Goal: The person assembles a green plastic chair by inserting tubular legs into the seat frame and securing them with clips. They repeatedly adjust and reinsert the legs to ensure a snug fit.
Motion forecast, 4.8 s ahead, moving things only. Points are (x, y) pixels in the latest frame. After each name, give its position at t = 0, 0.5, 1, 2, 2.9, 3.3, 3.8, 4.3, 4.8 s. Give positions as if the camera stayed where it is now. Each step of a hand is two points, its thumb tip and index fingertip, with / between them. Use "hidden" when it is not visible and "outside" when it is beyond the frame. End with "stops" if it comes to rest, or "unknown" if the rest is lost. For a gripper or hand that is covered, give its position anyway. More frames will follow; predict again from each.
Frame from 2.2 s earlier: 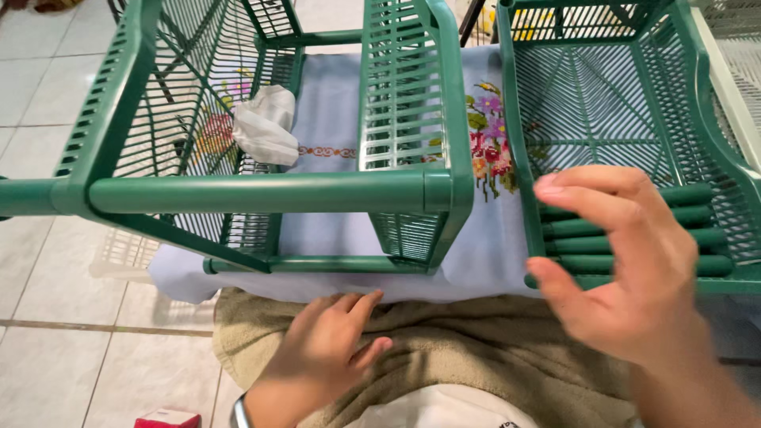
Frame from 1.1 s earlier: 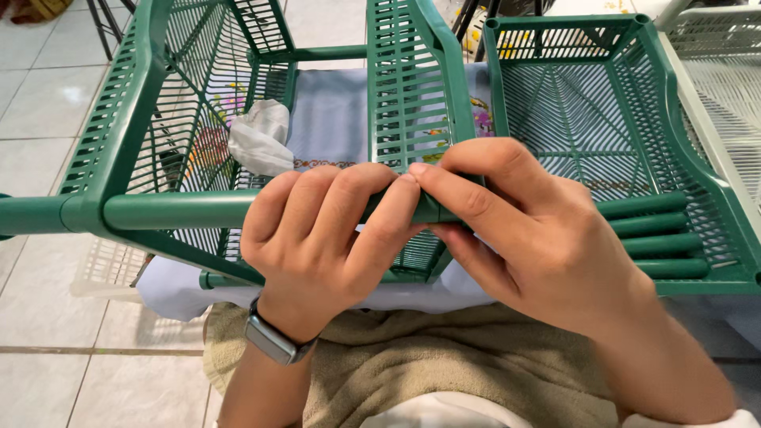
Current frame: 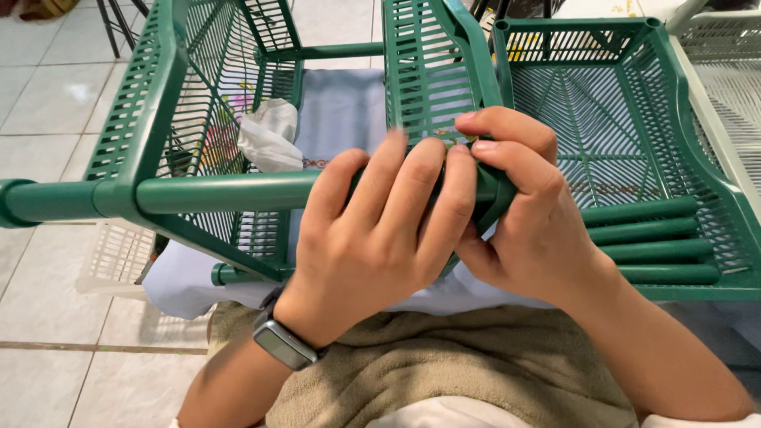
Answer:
left hand: (442, 181)/(459, 147) (432, 165)/(454, 146) (459, 179)/(424, 151) (418, 205)/(406, 162) (416, 271)/(385, 244) (425, 272)/(383, 257) (431, 272)/(379, 266) (423, 276)/(385, 254) (422, 275)/(387, 253)
right hand: (436, 212)/(485, 154) (454, 208)/(475, 157) (458, 208)/(449, 149) (442, 206)/(436, 154) (423, 272)/(422, 253) (428, 271)/(435, 265) (432, 276)/(435, 268) (428, 271)/(431, 262) (425, 273)/(434, 265)

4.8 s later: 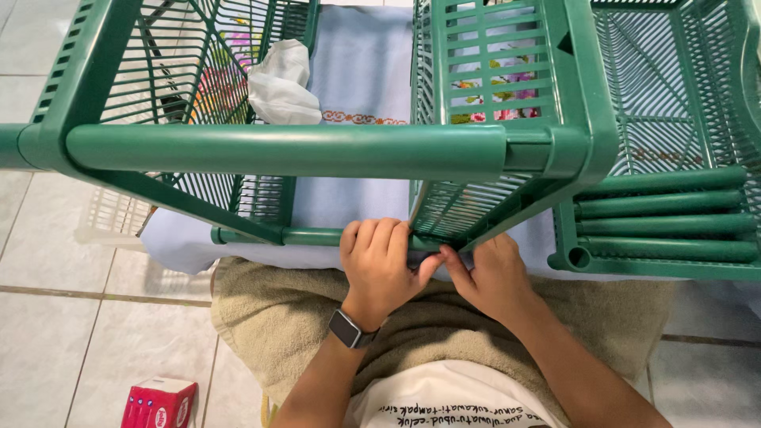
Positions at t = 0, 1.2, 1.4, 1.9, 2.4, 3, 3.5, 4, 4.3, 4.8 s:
green plastic basket rack with tubular legs: (315, 109) (321, 116) (321, 114) (320, 115) (318, 113) (320, 107) (312, 111) (315, 114) (316, 115) (330, 62)
crumpled white wipe: (282, 87) (282, 87) (282, 87) (282, 87) (282, 87) (282, 87) (282, 87) (282, 87) (282, 87) (294, 77)
left hand: (445, 252)/(407, 228) (453, 250)/(403, 240) (448, 250)/(409, 234) (452, 250)/(405, 246) (453, 251)/(405, 245) (444, 256)/(411, 225) (447, 256)/(409, 230) (430, 264)/(406, 230) (434, 262)/(405, 233) (450, 275)/(402, 242)
right hand: (446, 250)/(456, 241) (452, 245)/(460, 234) (445, 245)/(455, 236) (455, 249)/(462, 245) (452, 248)/(462, 247) (449, 252)/(457, 253) (451, 255)/(461, 253) (437, 266)/(449, 247) (440, 273)/(449, 251) (460, 274)/(443, 272)

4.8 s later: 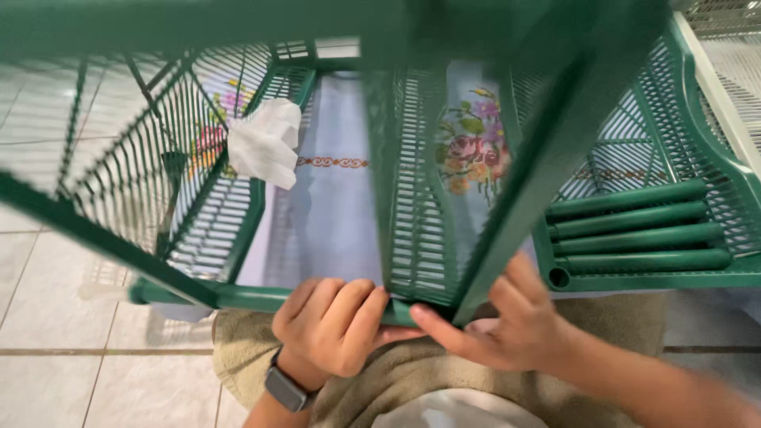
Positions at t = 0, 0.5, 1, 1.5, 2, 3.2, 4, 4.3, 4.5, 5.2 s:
green plastic basket rack with tubular legs: (291, 131) (273, 136) (255, 137) (241, 141) (261, 142) (277, 180) (289, 141) (285, 123) (292, 120) (306, 107)
crumpled white wipe: (264, 141) (244, 149) (229, 145) (217, 144) (222, 151) (255, 161) (243, 130) (211, 37) (240, 119) (265, 132)
left hand: (420, 316)/(372, 288) (465, 266)/(402, 246) (418, 232)/(378, 256) (447, 254)/(335, 265) (450, 298)/(370, 276) (308, 285)/(253, 251) (379, 258)/(286, 234) (371, 241)/(314, 218) (369, 237)/(334, 216) (365, 223)/(363, 203)
right hand: (432, 313)/(411, 315) (509, 249)/(497, 226) (484, 231)/(466, 231) (558, 215)/(532, 209) (498, 275)/(482, 256) (545, 175)/(506, 169) (519, 153)/(481, 83) (478, 157)/(476, 71) (465, 165)/(470, 94) (462, 147)/(461, 123)

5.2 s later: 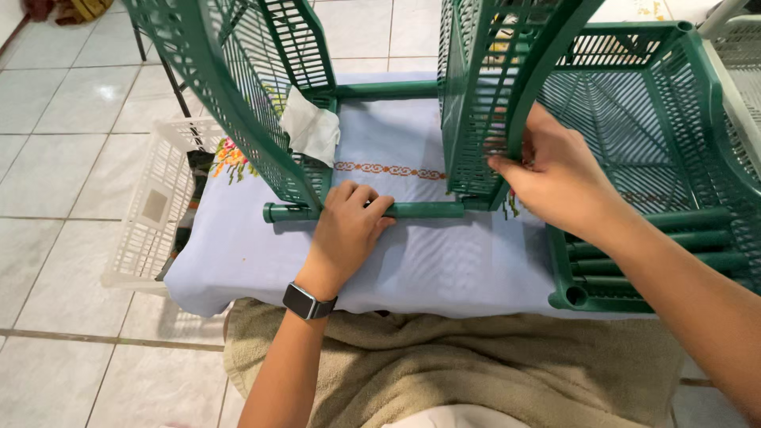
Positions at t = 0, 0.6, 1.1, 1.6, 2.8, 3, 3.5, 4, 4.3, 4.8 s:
green plastic basket rack with tubular legs: (351, 107) (363, 96) (372, 99) (391, 67) (356, 164) (361, 167) (359, 166) stops
crumpled white wipe: (309, 127) (331, 122) (331, 122) hidden (329, 56) (337, 82) stops
left hand: (390, 222)/(390, 203) (394, 141)/(395, 106) unknown
right hand: (493, 156)/(493, 134) (578, 62)/(585, 22) (571, 72)/(586, 43) (553, 103)/(570, 84) (479, 294)/(481, 279) (475, 294)/(478, 281) (477, 306)/(480, 282) (468, 300)/(470, 283) stops

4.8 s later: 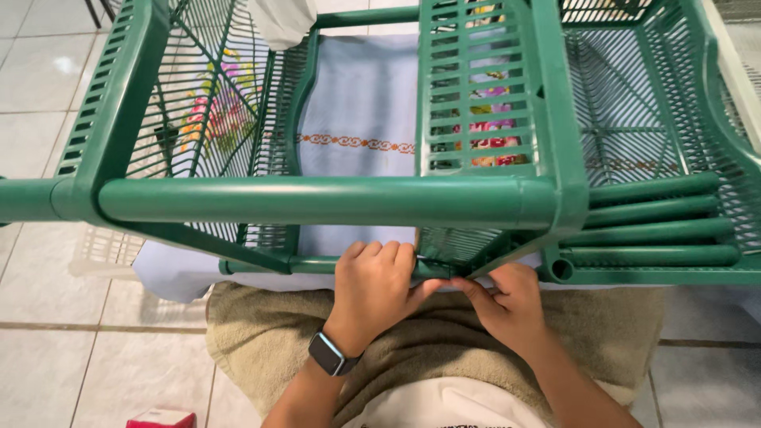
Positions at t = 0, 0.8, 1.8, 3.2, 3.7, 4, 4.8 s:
green plastic basket rack with tubular legs: (321, 137) (327, 149) (310, 151) (312, 155) (311, 156) (317, 155) (319, 143)
left hand: (441, 284)/(402, 268) (450, 281)/(402, 272) (421, 304)/(392, 263) (454, 215)/(389, 205) (425, 223)/(400, 193) (426, 204)/(412, 179) (407, 287)/(393, 256)
right hand: (457, 277)/(459, 264) (459, 280)/(468, 274) (467, 302)/(512, 257) (511, 256)/(481, 214) (483, 271)/(487, 215) (484, 277)/(495, 213) (424, 291)/(427, 267)

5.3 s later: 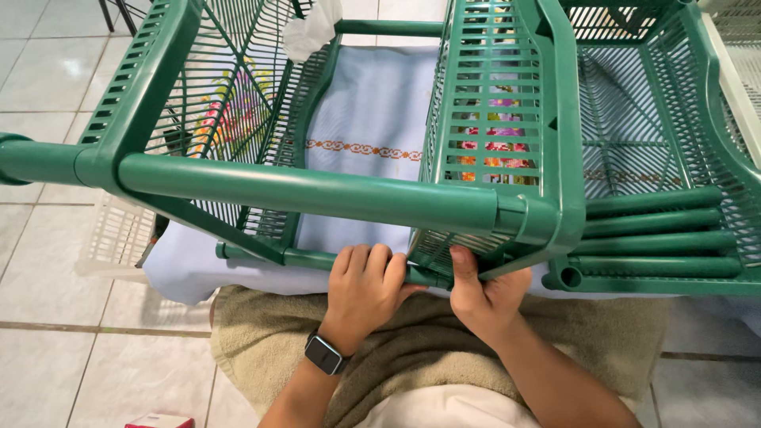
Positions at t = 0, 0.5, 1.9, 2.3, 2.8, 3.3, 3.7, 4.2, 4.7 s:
left hand: (423, 284)/(396, 261) (426, 282)/(396, 263) (429, 280)/(398, 264) (426, 284)/(396, 269) (425, 279)/(391, 269) (426, 281)/(395, 268) (427, 279)/(393, 270) (436, 283)/(400, 266) (447, 280)/(402, 273)
right hand: (457, 249)/(462, 233) (465, 242)/(468, 232) (536, 230)/(564, 202) (539, 259)/(557, 264) (520, 237)/(548, 213) (515, 281)/(548, 298) (507, 235)/(630, 193) (443, 277)/(450, 266) (452, 272)/(456, 267)

